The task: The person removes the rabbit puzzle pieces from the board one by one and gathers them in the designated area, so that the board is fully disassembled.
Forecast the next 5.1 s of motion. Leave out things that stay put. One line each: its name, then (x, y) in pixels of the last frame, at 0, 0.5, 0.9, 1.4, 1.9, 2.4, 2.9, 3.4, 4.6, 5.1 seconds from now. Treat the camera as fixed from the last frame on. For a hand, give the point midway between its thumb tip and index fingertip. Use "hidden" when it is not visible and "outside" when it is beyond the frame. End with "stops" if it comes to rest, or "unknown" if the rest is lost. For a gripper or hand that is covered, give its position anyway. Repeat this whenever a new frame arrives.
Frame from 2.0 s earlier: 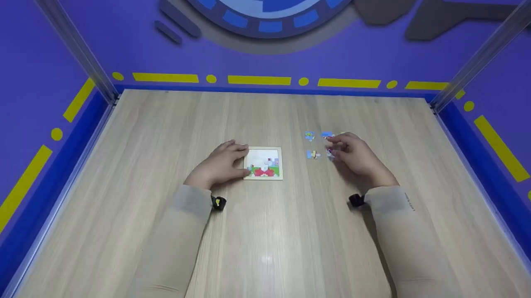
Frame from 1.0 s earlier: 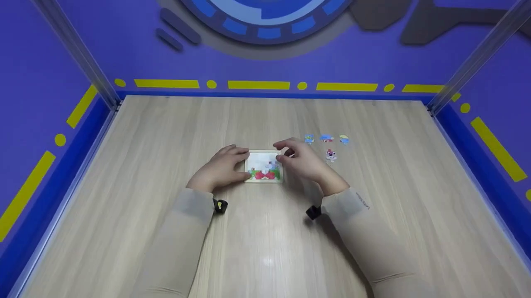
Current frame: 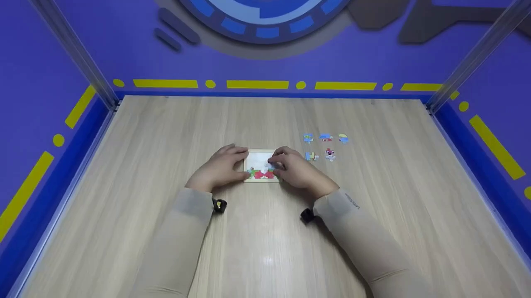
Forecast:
light blue and white puzzle piece: (271, 166) (270, 165) (270, 165) (270, 165) (272, 161) (297, 165) (320, 155) (337, 153) (346, 156) (345, 154)
right hand: (274, 169) (274, 169) (274, 168) (274, 167) (276, 163) (301, 166) (326, 157) (342, 156) (350, 157) (348, 155)

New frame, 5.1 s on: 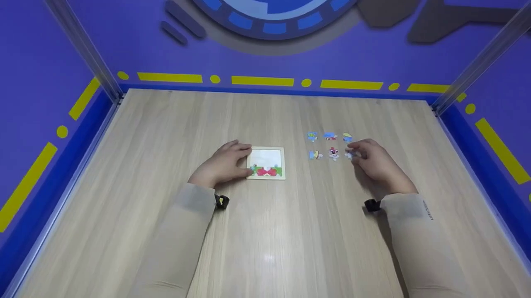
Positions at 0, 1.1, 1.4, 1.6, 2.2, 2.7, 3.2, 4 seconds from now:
right hand: (352, 155) (277, 144) (270, 151) (264, 157) (259, 169) stops

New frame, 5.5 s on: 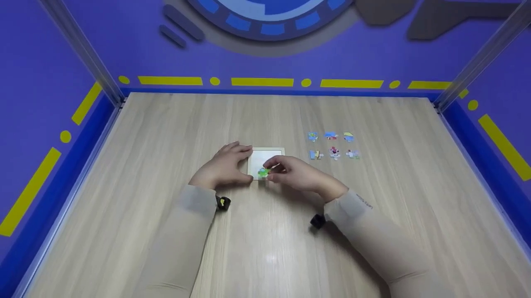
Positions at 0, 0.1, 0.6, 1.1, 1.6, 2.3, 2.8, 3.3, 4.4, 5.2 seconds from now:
mostly green corner puzzle piece: (263, 173) (268, 174) (300, 174) (320, 175) (319, 175) hidden hidden (318, 174) stops
right hand: (269, 175) (273, 176) (304, 176) (324, 178) (322, 177) (298, 169) (271, 162) (269, 169) (269, 173) (268, 174)

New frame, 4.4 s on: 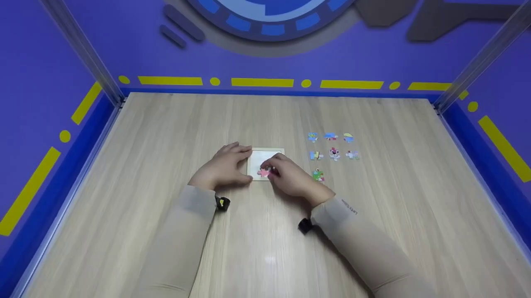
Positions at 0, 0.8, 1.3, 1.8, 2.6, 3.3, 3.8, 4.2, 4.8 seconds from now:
red puzzle piece: (264, 173) (264, 173) (265, 172) (278, 167) (327, 168) (338, 174) stops
right hand: (269, 174) (268, 175) (267, 173) (282, 168) (331, 171) (341, 176) (341, 176) (322, 172) (281, 162)

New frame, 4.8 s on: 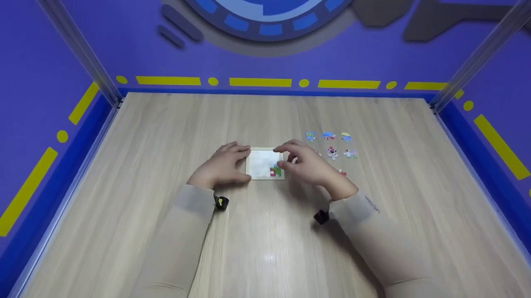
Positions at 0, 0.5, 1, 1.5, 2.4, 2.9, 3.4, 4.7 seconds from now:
green and red corner puzzle piece: (275, 171) (275, 171) (276, 170) (276, 170) (276, 171) (276, 171) (279, 166) (353, 164)
right hand: (279, 161) (275, 162) (274, 174) (274, 175) (274, 176) (273, 175) (277, 168) (349, 168)

